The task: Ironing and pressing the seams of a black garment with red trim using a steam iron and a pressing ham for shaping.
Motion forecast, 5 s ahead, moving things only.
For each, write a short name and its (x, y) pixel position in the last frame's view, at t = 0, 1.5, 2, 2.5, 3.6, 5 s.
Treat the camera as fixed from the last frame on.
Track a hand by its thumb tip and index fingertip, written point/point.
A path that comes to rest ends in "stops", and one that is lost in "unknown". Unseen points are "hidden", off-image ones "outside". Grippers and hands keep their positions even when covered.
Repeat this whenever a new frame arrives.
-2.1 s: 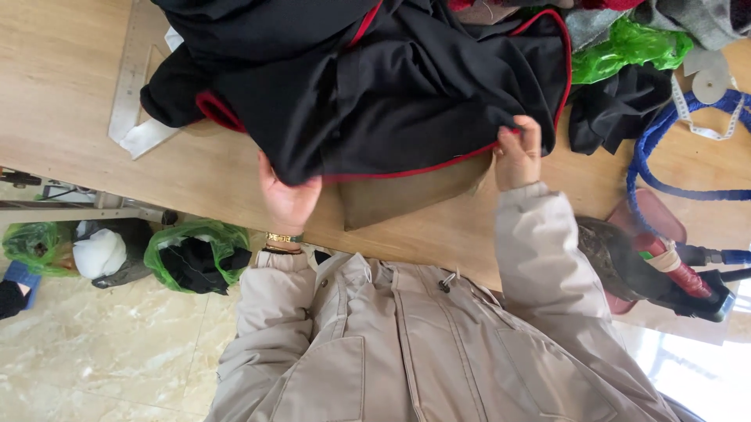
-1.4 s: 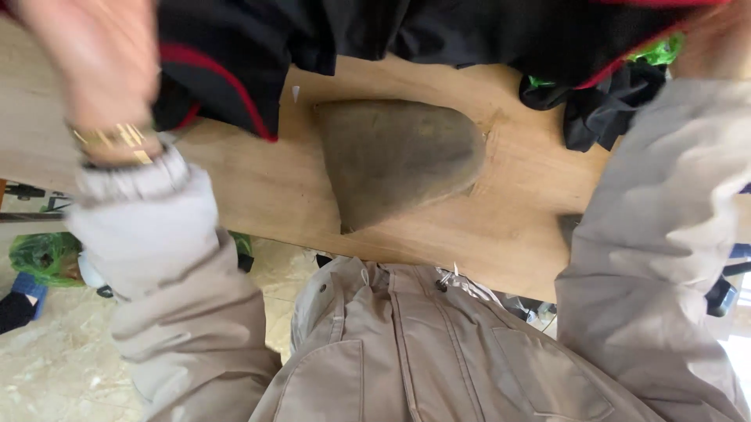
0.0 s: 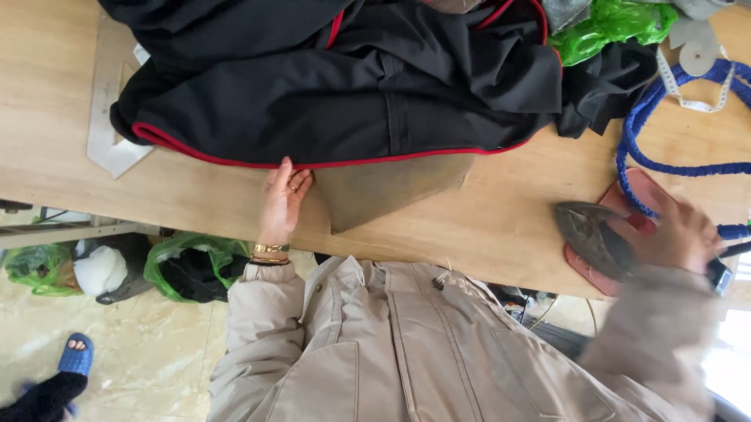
steam iron with red handle and blue hose: (628, 244) (421, 159) (347, 165) (447, 159) (487, 150) (457, 163)
left hand: (288, 162)/(284, 168) (239, 145)/(251, 154) (227, 146)/(237, 164) (227, 146)/(239, 162) (230, 148)/(239, 165) (226, 149)/(236, 159)
right hand: (610, 220)/(640, 188) (415, 167)/(441, 133) (333, 177)/(355, 145) (442, 162)/(470, 130) (488, 144)/(511, 116) (454, 179)/(479, 146)

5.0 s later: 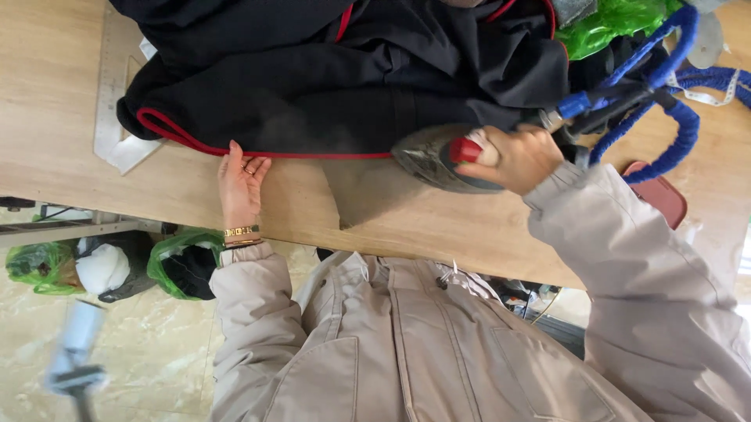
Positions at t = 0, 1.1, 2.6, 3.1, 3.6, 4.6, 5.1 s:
steam iron with red handle and blue hose: (467, 157) (648, 232) stops
left hand: (232, 144)/(242, 154) (239, 143)/(243, 158) (294, 164)/(296, 166) (303, 167)/(302, 173) (316, 166)/(307, 174) (311, 141)/(301, 155) (294, 135)/(297, 149)
right hand: (462, 174)/(488, 141) (521, 161)/(496, 173) (506, 113)/(502, 122) (503, 119)/(513, 113) (497, 114)/(508, 114) (496, 112)/(499, 105) (466, 140)/(474, 105)

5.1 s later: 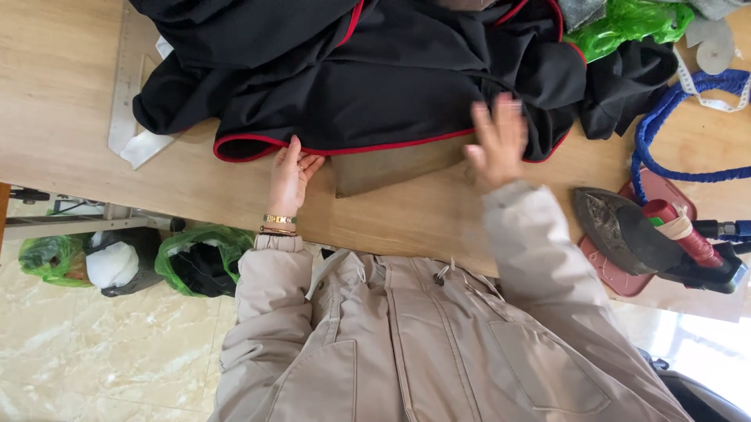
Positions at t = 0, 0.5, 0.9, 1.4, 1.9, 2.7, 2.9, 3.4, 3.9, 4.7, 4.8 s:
steam iron with red handle and blue hose: (649, 237) (647, 235) (556, 186) (390, 140) (472, 133) (456, 138) (479, 135) (383, 139) (483, 140) (634, 239) (632, 237)
left hand: (298, 135)/(301, 148) (313, 152)/(302, 162) (293, 145)/(294, 150) (286, 142)/(290, 143) (282, 136)/(288, 142) (275, 139)/(282, 144) (276, 139)/(284, 143) (274, 139)/(281, 144) (276, 138)/(284, 143) stops
right hand: (469, 142)/(477, 107) (644, 223)/(668, 202) (558, 178)/(580, 157) (375, 145)/(400, 113) (464, 133)/(490, 108) (447, 146)/(472, 117) (468, 138)/(496, 109) (367, 150)/(393, 120) (478, 145)/(504, 119) (658, 223)/(669, 222) (665, 208)/(661, 221)

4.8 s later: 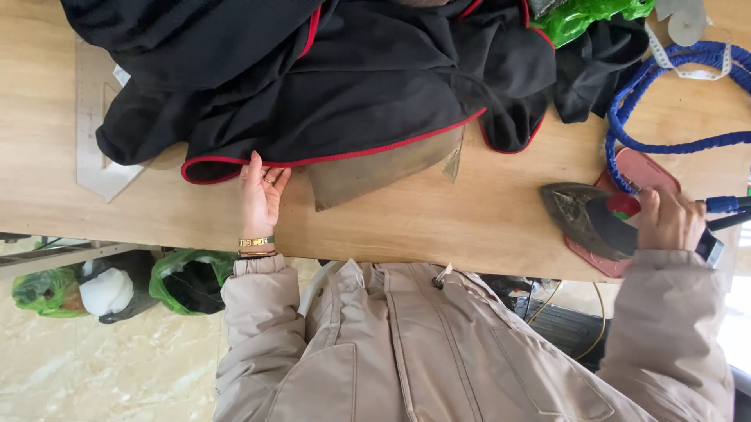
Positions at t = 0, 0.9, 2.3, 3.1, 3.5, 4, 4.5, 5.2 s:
black garment with red trim: (323, 82) (325, 77) (338, 31) (327, 78) (326, 80) (324, 79) (320, 77) (315, 75)
steam iron with red handle and blue hose: (616, 222) (632, 225) (632, 225) (632, 225) (632, 225) (632, 225) (632, 225) (615, 218)
left hand: (254, 154)/(258, 161) (255, 159)/(267, 149) (147, 111)/(169, 115) (273, 171)/(274, 174) (273, 167)/(274, 184) (257, 158)/(259, 178) (272, 156)/(276, 169) (260, 156)/(265, 167)
right hand: (646, 189)/(644, 201) (530, 40)/(521, 49) outside (504, 82)/(511, 83) (491, 101)/(504, 94) (490, 93)/(506, 97) (407, 121)/(398, 94) (613, 209)/(622, 186)

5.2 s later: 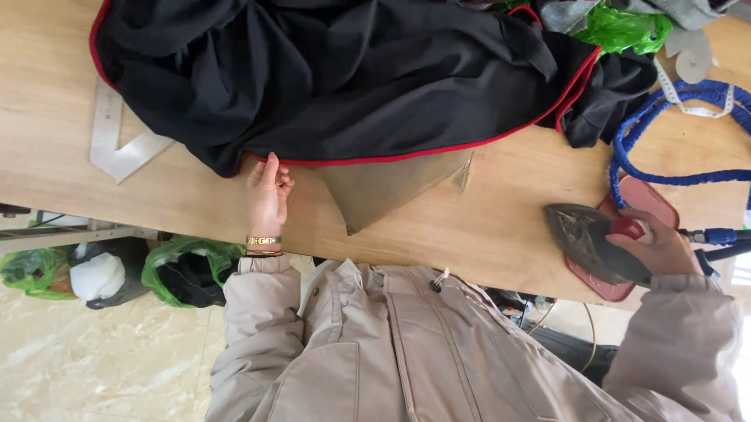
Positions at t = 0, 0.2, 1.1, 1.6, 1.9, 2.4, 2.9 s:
steam iron with red handle and blue hose: (616, 244) (597, 238) (400, 151) (381, 155) (354, 154) (410, 153) (363, 158)
left hand: (272, 154)/(276, 165) (271, 152)/(274, 166) (257, 150)/(262, 164) (258, 150)/(263, 162) (256, 150)/(263, 163) (255, 149)/(262, 162) (276, 136)/(264, 150)
right hand: (613, 235)/(623, 214) (596, 232)/(611, 209) (391, 153)/(414, 125) (371, 166)/(389, 130) (346, 162)/(365, 131) (405, 161)/(428, 130) (365, 162)/(385, 133)

